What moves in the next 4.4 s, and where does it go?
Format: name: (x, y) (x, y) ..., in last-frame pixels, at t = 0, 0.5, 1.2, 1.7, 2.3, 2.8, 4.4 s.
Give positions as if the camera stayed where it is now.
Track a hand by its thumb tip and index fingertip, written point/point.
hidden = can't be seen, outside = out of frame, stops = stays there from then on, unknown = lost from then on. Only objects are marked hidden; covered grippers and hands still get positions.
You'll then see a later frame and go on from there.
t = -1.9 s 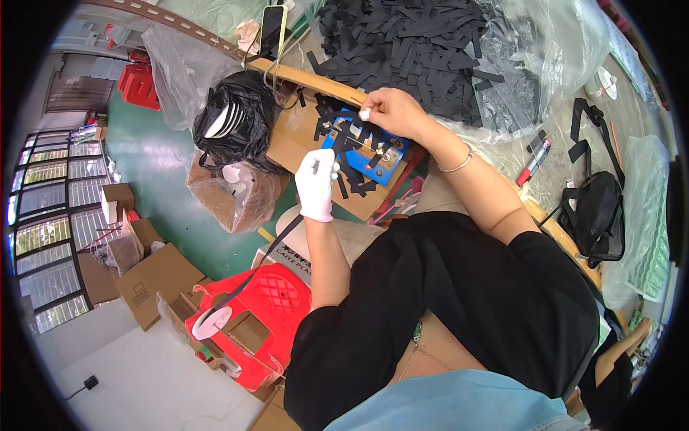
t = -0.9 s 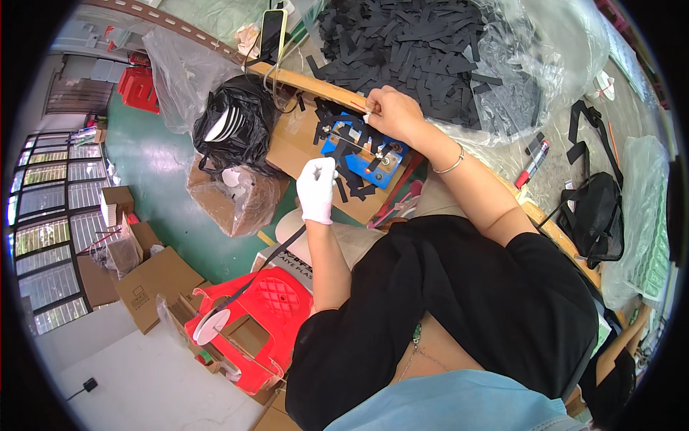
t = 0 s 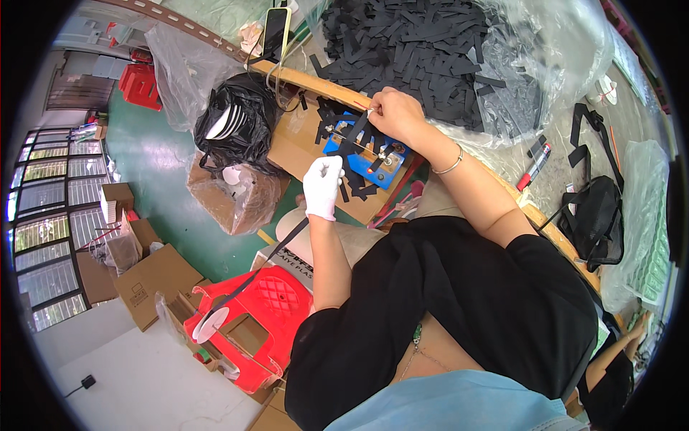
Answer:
right hand: (376, 112)/(378, 110) (366, 122)/(369, 123) (379, 112)/(382, 109) (364, 123)/(369, 122) (368, 118)/(374, 117) (378, 114)/(382, 111) (378, 113)/(379, 110)

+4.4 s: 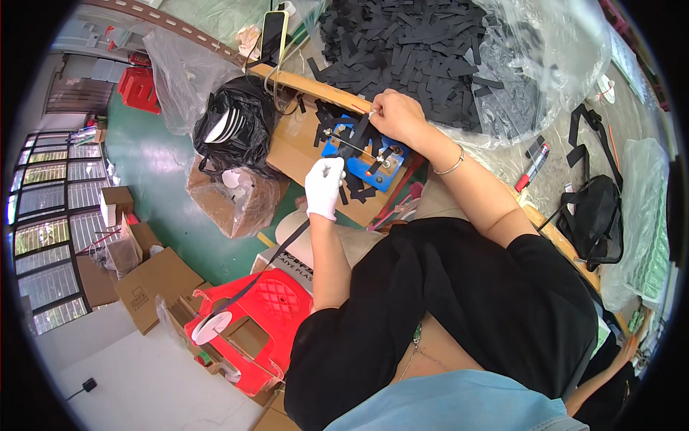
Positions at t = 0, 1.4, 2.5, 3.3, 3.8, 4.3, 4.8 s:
right hand: (377, 115)/(377, 113) (371, 120)/(377, 114) (372, 121)/(373, 119) (362, 128)/(364, 124) (374, 116)/(377, 113) (375, 112)/(377, 109) (368, 122)/(370, 120)

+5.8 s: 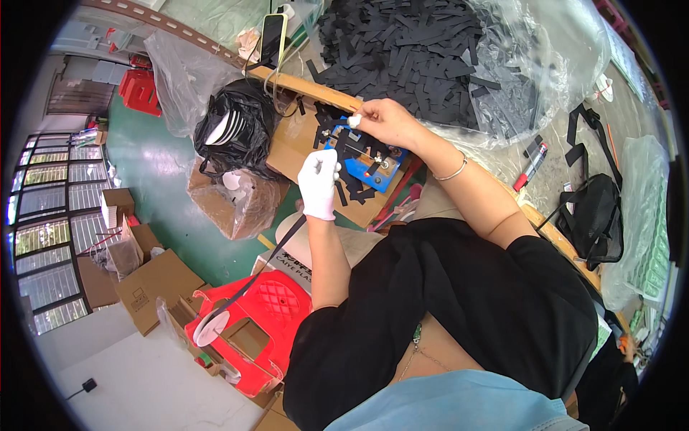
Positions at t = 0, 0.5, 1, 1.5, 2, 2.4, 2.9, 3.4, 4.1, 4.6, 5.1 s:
right hand: (356, 126)/(360, 124) (372, 116)/(372, 113) (368, 120)/(369, 115) (364, 122)/(368, 117) (372, 116)/(374, 113) (371, 115)/(373, 113) (357, 128)/(365, 129) (371, 113)/(373, 111) (363, 122)/(366, 116) (356, 126)/(358, 126) (370, 114)/(372, 111)

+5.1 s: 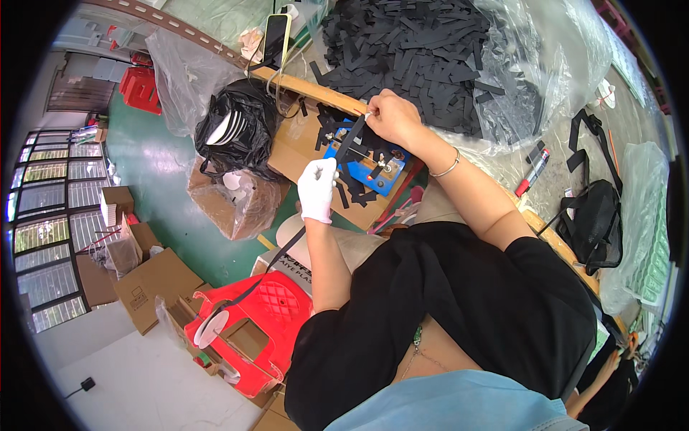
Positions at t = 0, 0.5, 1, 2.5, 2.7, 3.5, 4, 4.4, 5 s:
right hand: (373, 117)/(375, 115) (359, 127)/(361, 123) (369, 119)/(371, 116) (370, 117)/(375, 111) (382, 102)/(388, 86) (418, 78)/(422, 59) (365, 132)/(367, 132) (374, 115)/(376, 113) (365, 120)/(369, 118)

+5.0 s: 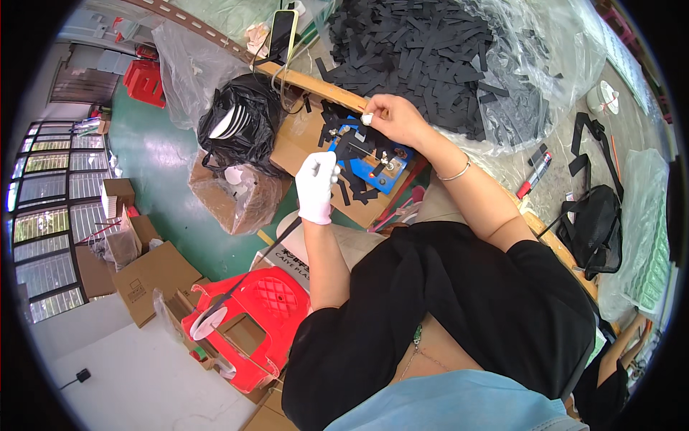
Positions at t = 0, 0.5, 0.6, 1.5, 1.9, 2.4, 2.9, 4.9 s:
right hand: (368, 118)/(372, 117) (373, 121)/(374, 118) (374, 117)/(376, 115) (371, 116)/(378, 110) (375, 111)/(371, 97) (375, 120)/(377, 118) (374, 118)/(377, 115) (366, 109)/(376, 107)

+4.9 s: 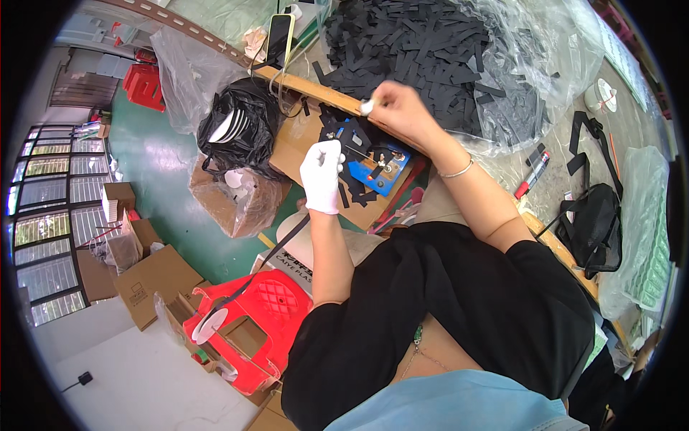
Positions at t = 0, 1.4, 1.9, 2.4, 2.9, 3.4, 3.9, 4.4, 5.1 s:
long black ribbon: (292, 234) hidden (292, 248) (296, 236) (292, 244) (292, 242) (294, 227) (289, 240) (293, 230)
handful of cut black ribbon strips: (370, 134) (376, 142) (436, 19) hidden hidden hidden hidden hidden hidden
right hand: (365, 110)/(375, 108) (392, 123)/(369, 135) (427, 27)/(417, 21) (373, 139)/(372, 137) (379, 122)/(381, 119) (377, 121)/(380, 119) (364, 136)/(366, 136) (375, 120)/(379, 118) (365, 133)/(366, 130)

